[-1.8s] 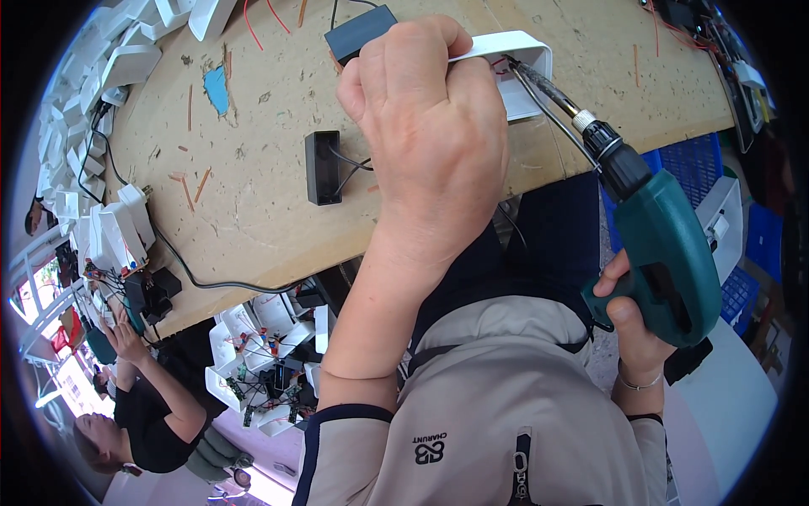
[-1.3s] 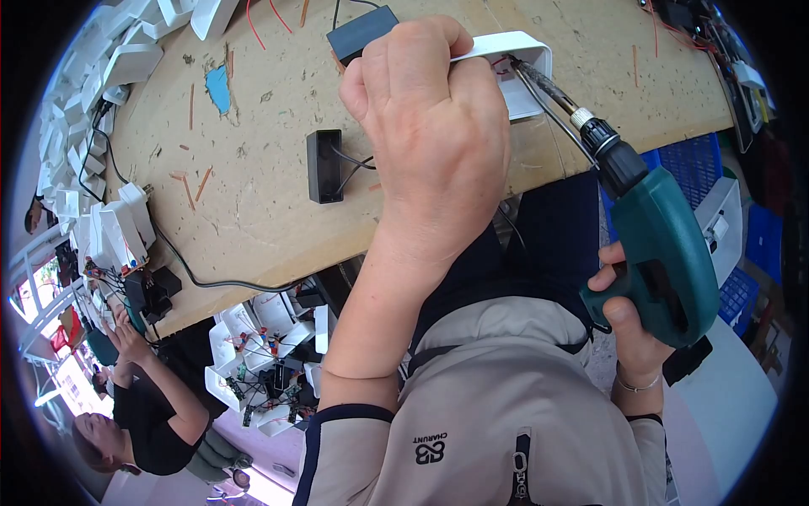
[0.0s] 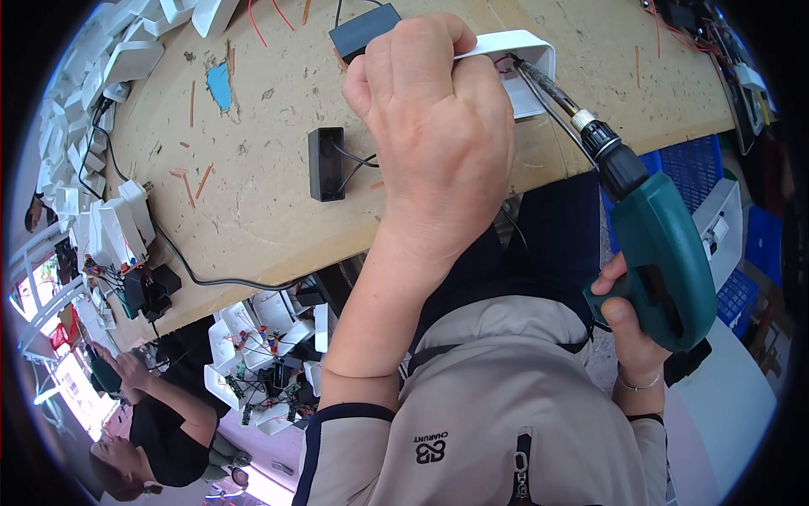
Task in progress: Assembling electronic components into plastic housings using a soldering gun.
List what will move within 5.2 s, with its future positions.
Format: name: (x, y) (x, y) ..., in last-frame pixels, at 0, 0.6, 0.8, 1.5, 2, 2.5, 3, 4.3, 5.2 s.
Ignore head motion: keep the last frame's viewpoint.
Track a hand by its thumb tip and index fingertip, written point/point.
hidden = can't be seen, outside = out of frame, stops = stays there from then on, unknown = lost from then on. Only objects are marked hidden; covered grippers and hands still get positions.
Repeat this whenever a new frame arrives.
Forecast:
green soldering gun: (657, 249) (656, 250) (655, 250) (673, 280) (703, 273) (709, 254) (712, 240) (727, 252) (716, 190)
white plastic housing: (508, 72) (507, 72) (508, 71) (509, 70) (513, 76) (73, 234) (92, 239) stops
black box with wired circuit board: (326, 163) (326, 163) (326, 163) (326, 163) (326, 163) (160, 244) (161, 193) stops
left hand: (495, 75)/(491, 63) (493, 82)/(489, 69) (495, 91)/(492, 77) (514, 105)/(505, 94) (486, 138)/(468, 42) (85, 241)/(70, 238) (86, 149)/(63, 146) (306, 31)/outside unknown

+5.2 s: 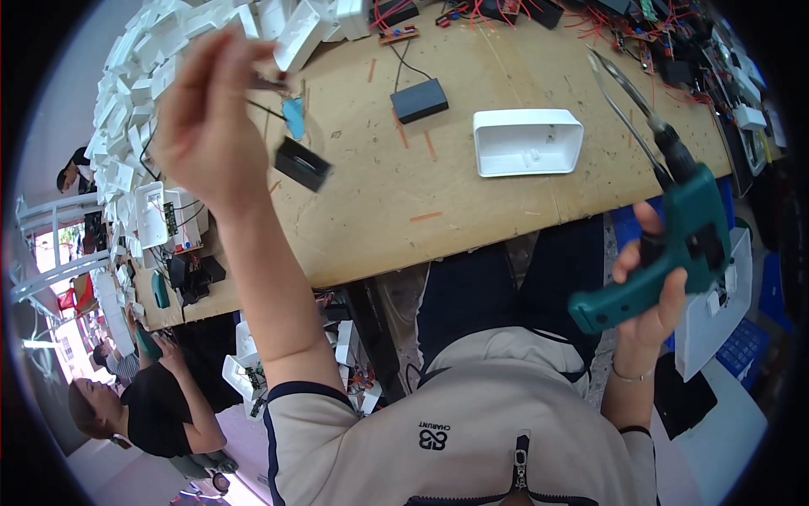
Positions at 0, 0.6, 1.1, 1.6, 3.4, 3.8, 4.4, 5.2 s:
green soldering gun: (689, 228) (670, 181) (682, 304) (659, 304) (649, 278) (647, 279) (648, 284) (657, 305)
black box with wired circuit board: (302, 164) (412, 198) (399, 200) (402, 204) (403, 197) stops
left hand: (252, 48)/(239, 29) (525, 193)/(529, 173) (514, 188)/(519, 169) (514, 164)/(515, 156) (520, 153)/(522, 145) (517, 156)/(512, 149) (514, 151)/(513, 140) (515, 154)/(512, 149)
right hand: (682, 272)/(668, 200) (674, 224)/(643, 159) (649, 353)/(660, 281) (628, 349)/(633, 285) (609, 322)/(625, 280) (603, 329)/(626, 272) (603, 332)/(633, 270) (611, 351)/(637, 283)

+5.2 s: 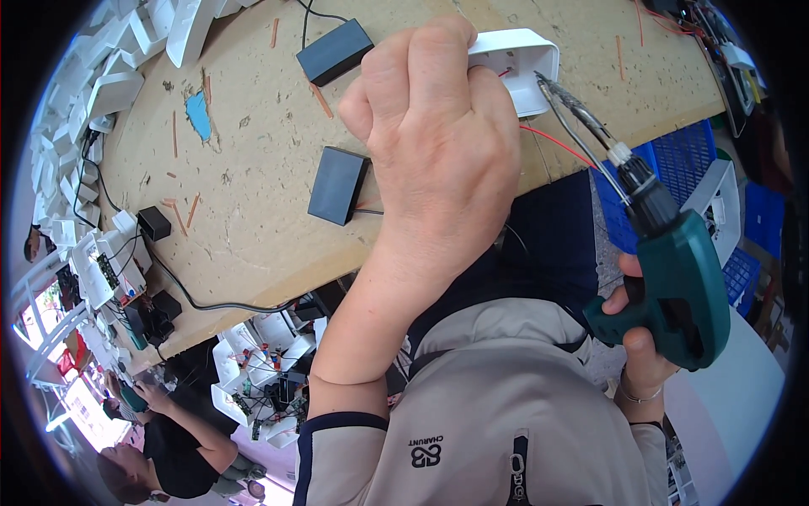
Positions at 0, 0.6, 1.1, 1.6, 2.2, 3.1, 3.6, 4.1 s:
green soldering gun: (679, 278) (712, 301) (715, 283) (693, 300) (678, 272) (670, 244) stops
white plastic housing: (509, 72) (475, 64) (475, 64) (499, 72) (508, 72) stops
left hand: (479, 98)/(473, 91) (535, 158)/(542, 134) (530, 156)/(565, 140) (486, 108)/(492, 97) (480, 77)/(479, 70) stops
right hand: (630, 342)/(648, 247) (668, 352)/(690, 255) (677, 342)/(697, 245) (653, 359)/(662, 264) (637, 336)/(640, 245) (627, 309)/(633, 226) (613, 313)/(635, 243) (623, 314)/(639, 222)

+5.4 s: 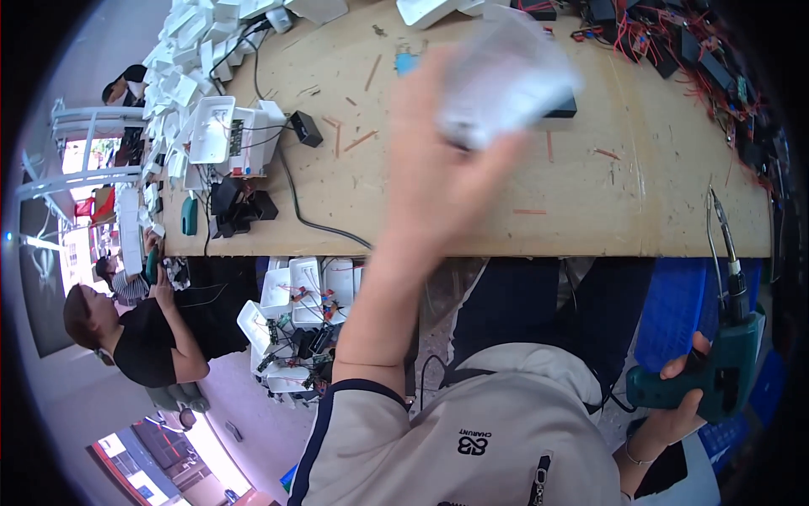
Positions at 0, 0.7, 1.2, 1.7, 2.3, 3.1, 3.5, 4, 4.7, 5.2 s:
green soldering gun: (727, 363) (725, 350) (732, 339) (733, 341) (733, 337) (732, 296) (735, 329) (707, 336) (698, 332) (703, 319)
white plastic housing: (506, 78) (319, 102) stops
white plastic housing: (427, 9) (427, 9) (457, 9) (630, 158) (627, 164) (627, 164) (627, 164) (636, 159) stops
black box with wired circuit board: (562, 108) (562, 108) (562, 108) (562, 108) (562, 108) (525, 214) (519, 209) (510, 216) stops
left hand: (494, 125)/(453, 53) (314, 76)/(264, 59) (470, 52)/(470, 37) (610, 191)/(629, 176) (415, 162)/(429, 131) (621, 228)/(638, 224) (613, 205)/(630, 189) (624, 171)/(621, 164) stops
right hand: (699, 394)/(717, 340) (703, 378)/(722, 324) (709, 366)/(728, 316) (709, 369)/(729, 319) (710, 365)/(729, 314) (717, 340)/(720, 274) (710, 371)/(724, 306) (674, 369)/(687, 316) (663, 358)/(682, 309) (658, 355)/(681, 303)

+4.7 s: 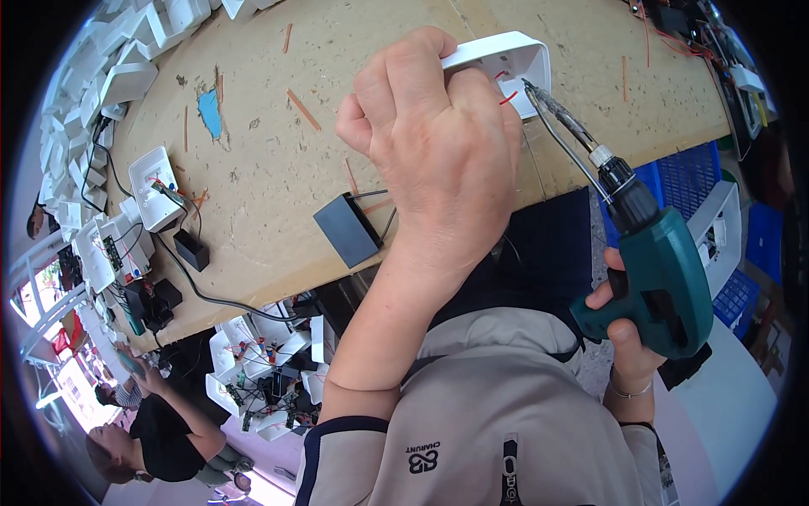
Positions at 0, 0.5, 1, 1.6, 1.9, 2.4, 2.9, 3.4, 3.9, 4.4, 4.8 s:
green soldering gun: (661, 272) (663, 257) (661, 250) (662, 249) (662, 251) (673, 272) (702, 311) (704, 296) (697, 292) (676, 259) (672, 243)
white plastic housing: (499, 73) (503, 74) (506, 74) (507, 76) (507, 77) (507, 77) (493, 78) (477, 80) (496, 78) (504, 76) (509, 76)
left hand: (488, 95)/(479, 87) (487, 100)/(479, 91) (479, 103)/(474, 111) (478, 103)/(475, 112) unknown
right hand: (615, 325)/(632, 242) (608, 322)/(628, 239) (616, 308)/(628, 238) (619, 312)/(636, 239) (613, 316)/(636, 233) (631, 331)/(649, 245) (656, 367)/(677, 275) (664, 356)/(684, 260) (657, 355)/(670, 257) (640, 321)/(645, 235) (636, 304)/(634, 228)

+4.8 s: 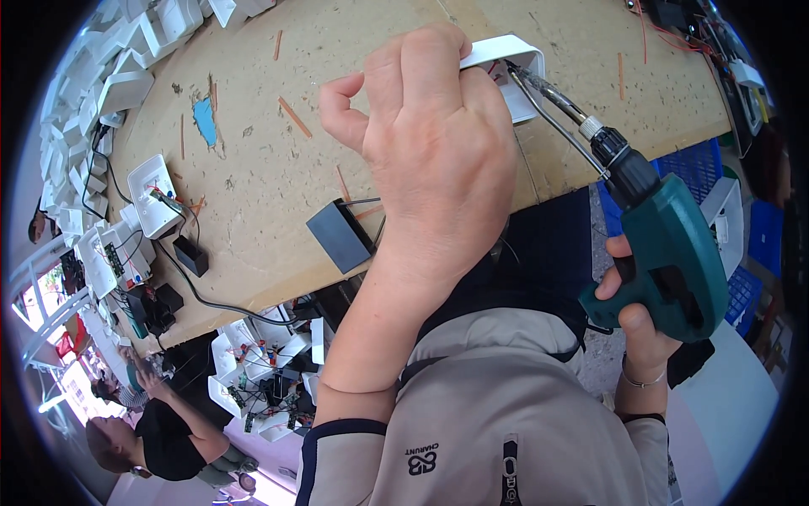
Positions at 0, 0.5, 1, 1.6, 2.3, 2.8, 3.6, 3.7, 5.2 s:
green soldering gun: (670, 247) (664, 239) (662, 247) (661, 249) (660, 246) (661, 268) (654, 249) (654, 248) (655, 263)
right hand: (631, 311)/(632, 230) (623, 305)/(626, 230) (603, 315)/(624, 246) (608, 316)/(634, 221) (610, 312)/(633, 218) (608, 335)/(632, 242) (605, 312)/(623, 224) (605, 312)/(623, 224) (601, 327)/(626, 235)

